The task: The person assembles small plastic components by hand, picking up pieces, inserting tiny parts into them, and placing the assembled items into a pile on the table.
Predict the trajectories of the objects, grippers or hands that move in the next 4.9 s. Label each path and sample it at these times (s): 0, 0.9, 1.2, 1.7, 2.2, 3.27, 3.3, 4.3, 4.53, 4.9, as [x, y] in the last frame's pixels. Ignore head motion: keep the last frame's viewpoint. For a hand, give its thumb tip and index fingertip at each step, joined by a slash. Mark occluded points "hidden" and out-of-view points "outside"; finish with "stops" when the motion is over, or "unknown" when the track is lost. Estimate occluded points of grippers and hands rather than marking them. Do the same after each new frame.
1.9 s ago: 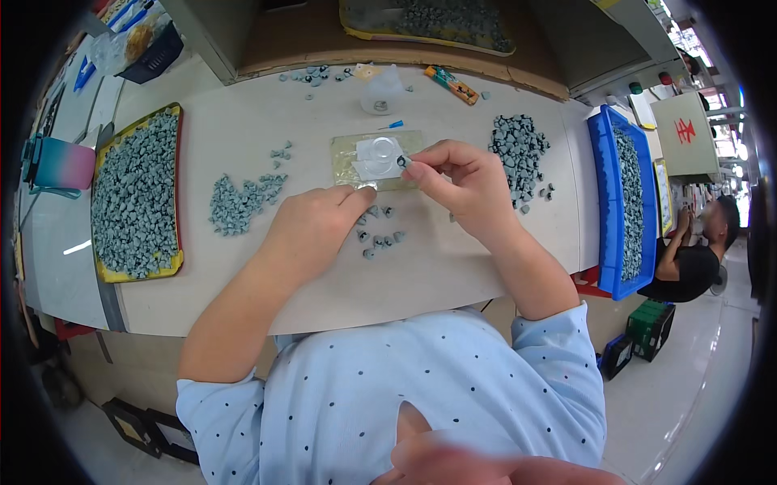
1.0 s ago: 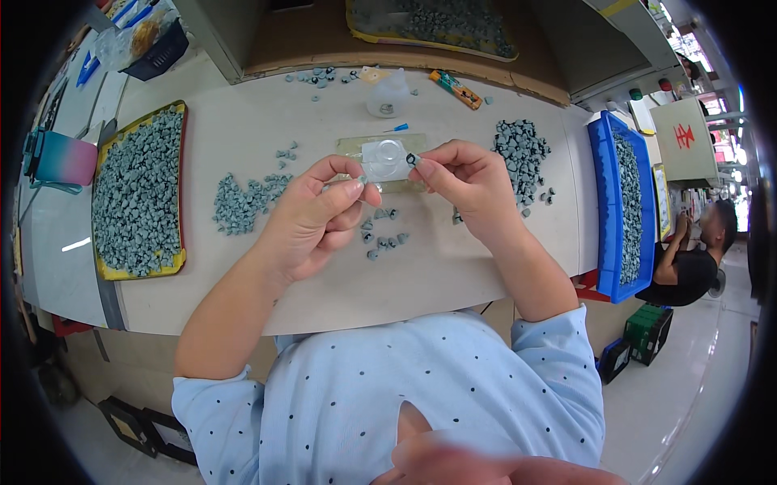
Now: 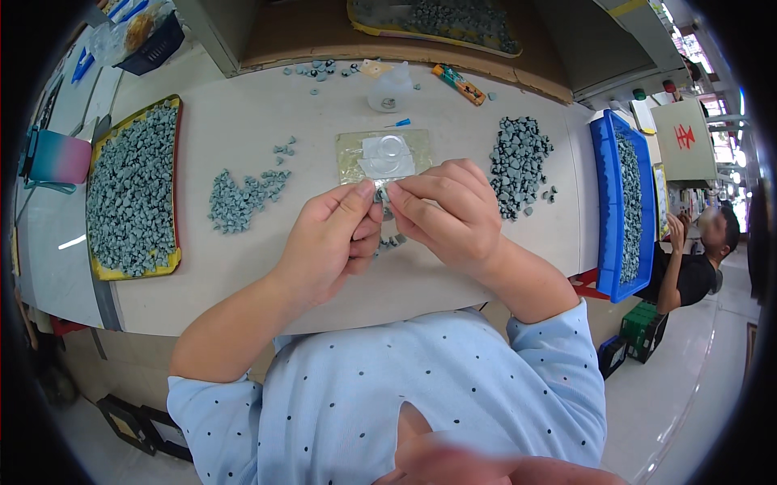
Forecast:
grey-blue and black plastic shell: [385, 194] [347, 205] hidden hidden hidden hidden hidden hidden hidden hidden
grey-blue and black plastic shell: hidden hidden hidden hidden hidden [358, 215] [359, 215] [373, 154] [374, 152] [381, 168]
left hand: [366, 182]/[373, 216] [328, 190]/[340, 223] [350, 197]/[345, 231] [343, 196]/[364, 209] [368, 208]/[381, 232] [348, 194]/[362, 225] [348, 195]/[362, 224] [324, 190]/[345, 192] [320, 186]/[341, 184] [330, 184]/[345, 188]
right hand: [402, 205]/[402, 194] [363, 216]/[353, 205] [416, 195]/[404, 176] [451, 209]/[446, 196] [386, 222]/[382, 208] [377, 221]/[370, 211] [377, 221]/[371, 214] [392, 167]/[384, 159] [390, 167]/[384, 161] [395, 180]/[391, 171]

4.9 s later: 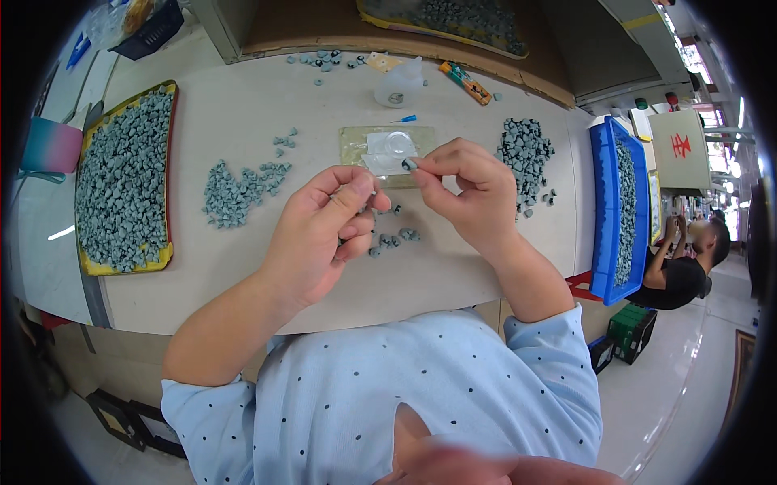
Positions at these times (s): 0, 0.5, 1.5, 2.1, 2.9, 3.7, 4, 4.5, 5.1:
grey-blue and black plastic shell: [409, 164] [406, 173] [381, 188] [359, 206] [373, 206] [379, 204] [397, 206] stops
tiny grey-blue plastic insert: hidden hidden [365, 193] [354, 207] hidden hidden hidden hidden hidden
left hand: [358, 178]/[372, 183] [371, 179]/[389, 177] [355, 174]/[361, 212] [347, 185]/[351, 223] [360, 185]/[362, 222] [371, 187]/[371, 215] [392, 189]/[379, 216] [399, 196]/[382, 217] [385, 188]/[389, 216]
right hand: [422, 177]/[421, 168] [418, 186]/[414, 175] [392, 198]/[395, 191] [372, 212]/[373, 211] [397, 211]/[392, 197] [474, 195]/[466, 186] [438, 204]/[425, 189] [409, 214]/[405, 196] [410, 205]/[401, 189]

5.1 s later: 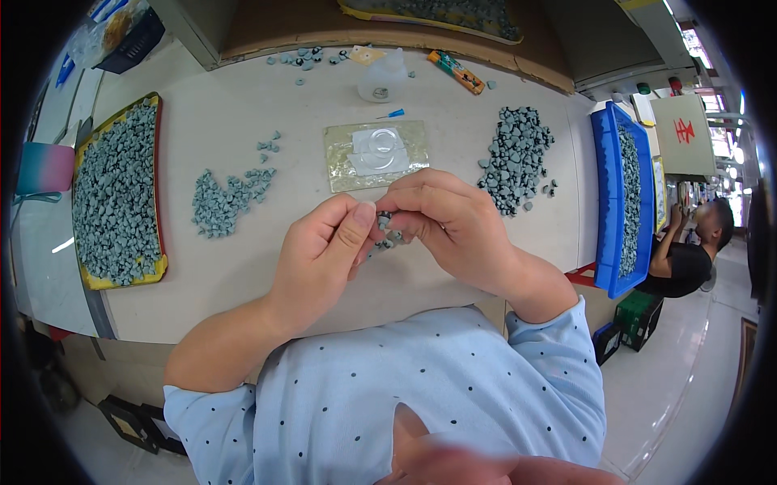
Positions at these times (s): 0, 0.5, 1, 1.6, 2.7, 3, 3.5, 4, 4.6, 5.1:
grey-blue and black plastic shell: hidden hidden [422, 190] [374, 217] [343, 225] [362, 154] [348, 150] [359, 175] [361, 183] [344, 208]
left hand: [364, 206]/[373, 237] [375, 222]/[374, 227] [375, 211]/[379, 234] [362, 214]/[375, 241] [324, 223]/[336, 245] [309, 217]/[331, 224] [301, 210]/[327, 213] [302, 194]/[324, 204] [308, 199]/[325, 203] [305, 192]/[315, 228]
right hand: [397, 222]/[384, 205] [398, 215]/[384, 200] [416, 199]/[415, 177] [384, 222]/[371, 202] [360, 230]/[354, 225] [385, 171]/[377, 161] [375, 171]/[362, 156] [371, 178]/[374, 183] [370, 196]/[371, 186] [360, 218]/[353, 209]

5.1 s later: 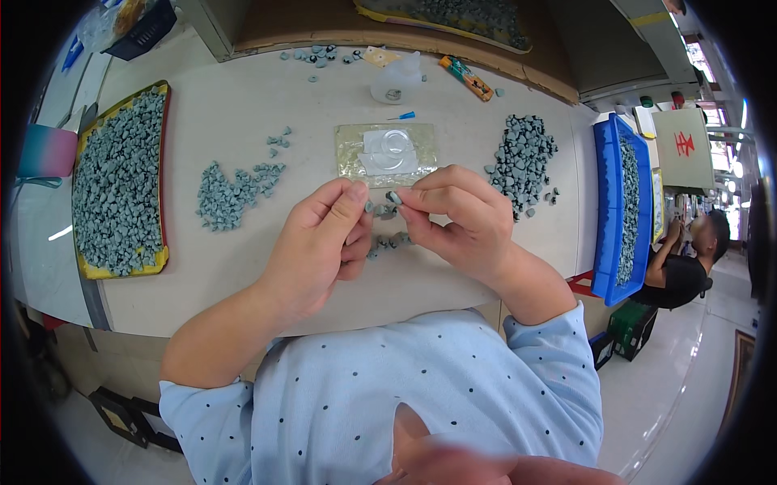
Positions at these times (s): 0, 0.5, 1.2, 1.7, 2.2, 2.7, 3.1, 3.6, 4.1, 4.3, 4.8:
grey-blue and black plastic shell: [393, 198] [392, 202] [374, 211] [369, 210] [370, 214] [357, 227] [362, 225] [377, 221] [363, 226] [363, 236] [378, 230]
tiny grey-blue plastic insert: [368, 205] [372, 203] [362, 215] [360, 213] [362, 215] [347, 226] [350, 228] [362, 223] hidden hidden hidden
left hand: [356, 179]/[362, 215] [360, 180]/[370, 218] [355, 187]/[337, 235] [349, 184]/[339, 234] [348, 189]/[346, 236] [335, 198]/[332, 252] [335, 203]/[332, 258] [343, 205]/[355, 250] [344, 213]/[350, 246] [343, 227]/[350, 255] [361, 230]/[360, 247]
right hand: [406, 208]/[406, 198] [404, 211]/[406, 199] [388, 217]/[390, 212] [384, 217]/[385, 212] [389, 224]/[387, 216] [370, 236]/[374, 232] [374, 230]/[373, 226] [387, 229]/[385, 223] [378, 231]/[381, 232] [377, 236]/[379, 241] [383, 239]/[388, 237]

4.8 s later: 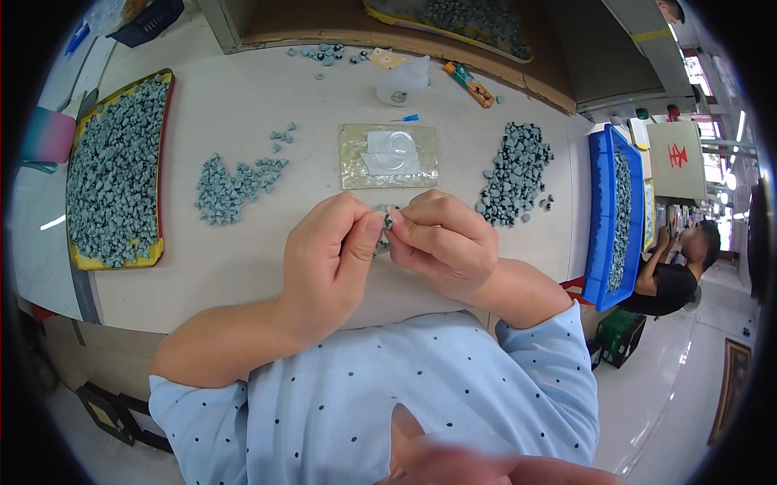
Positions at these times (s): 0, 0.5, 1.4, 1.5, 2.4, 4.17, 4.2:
grey-blue and black plastic shell: hidden [492, 210] [416, 204] [414, 202] [420, 150] [400, 222] [399, 219]
left hand: [375, 218]/[371, 234] [416, 213]/[397, 244] [407, 202]/[416, 217] [401, 196]/[410, 212] [382, 200]/[394, 197] [387, 210]/[386, 238] [385, 209]/[385, 237]
right hand: [392, 229]/[398, 225] [496, 217]/[491, 204] [430, 217]/[432, 205] [427, 213]/[430, 203] [434, 170]/[432, 158] [410, 225]/[415, 223] [410, 224]/[413, 222]

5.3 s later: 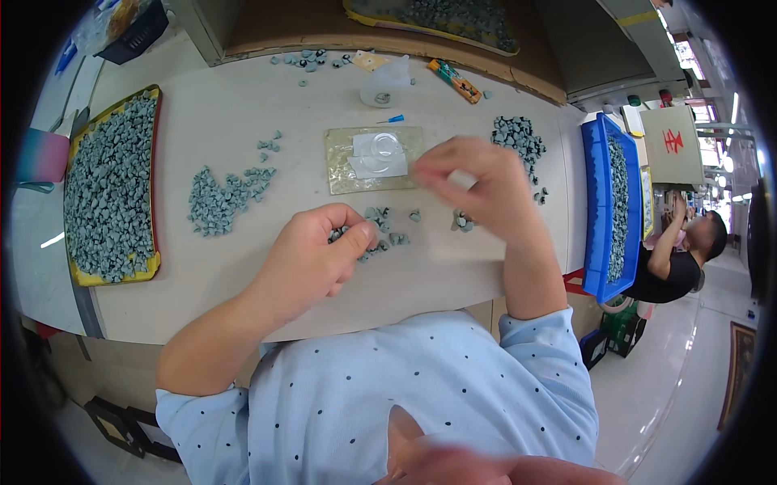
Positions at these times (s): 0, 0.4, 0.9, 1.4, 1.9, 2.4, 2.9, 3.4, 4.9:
grey-blue and black plastic shell: hidden hidden hidden [365, 214] [386, 155] [383, 157] [360, 204] [355, 210] hidden
tiny grey-blue plastic insert: hidden hidden hidden hidden hidden [346, 194] [342, 204] [349, 210] hidden
left hand: [371, 223]/[365, 244] [357, 194]/[373, 220] [371, 207]/[383, 218] [353, 199]/[359, 205] [347, 203]/[359, 194] [338, 195]/[348, 192] [330, 186]/[334, 217] [338, 193]/[338, 224] [331, 192]/[347, 202]
right hand: [430, 184]/[424, 173] [481, 175]/[481, 163] [404, 209]/[396, 196] [386, 221]/[380, 208] [403, 174]/[403, 163] [394, 170]/[395, 163] [372, 210]/[373, 205] [366, 220]/[371, 216] [472, 178]/[463, 162]

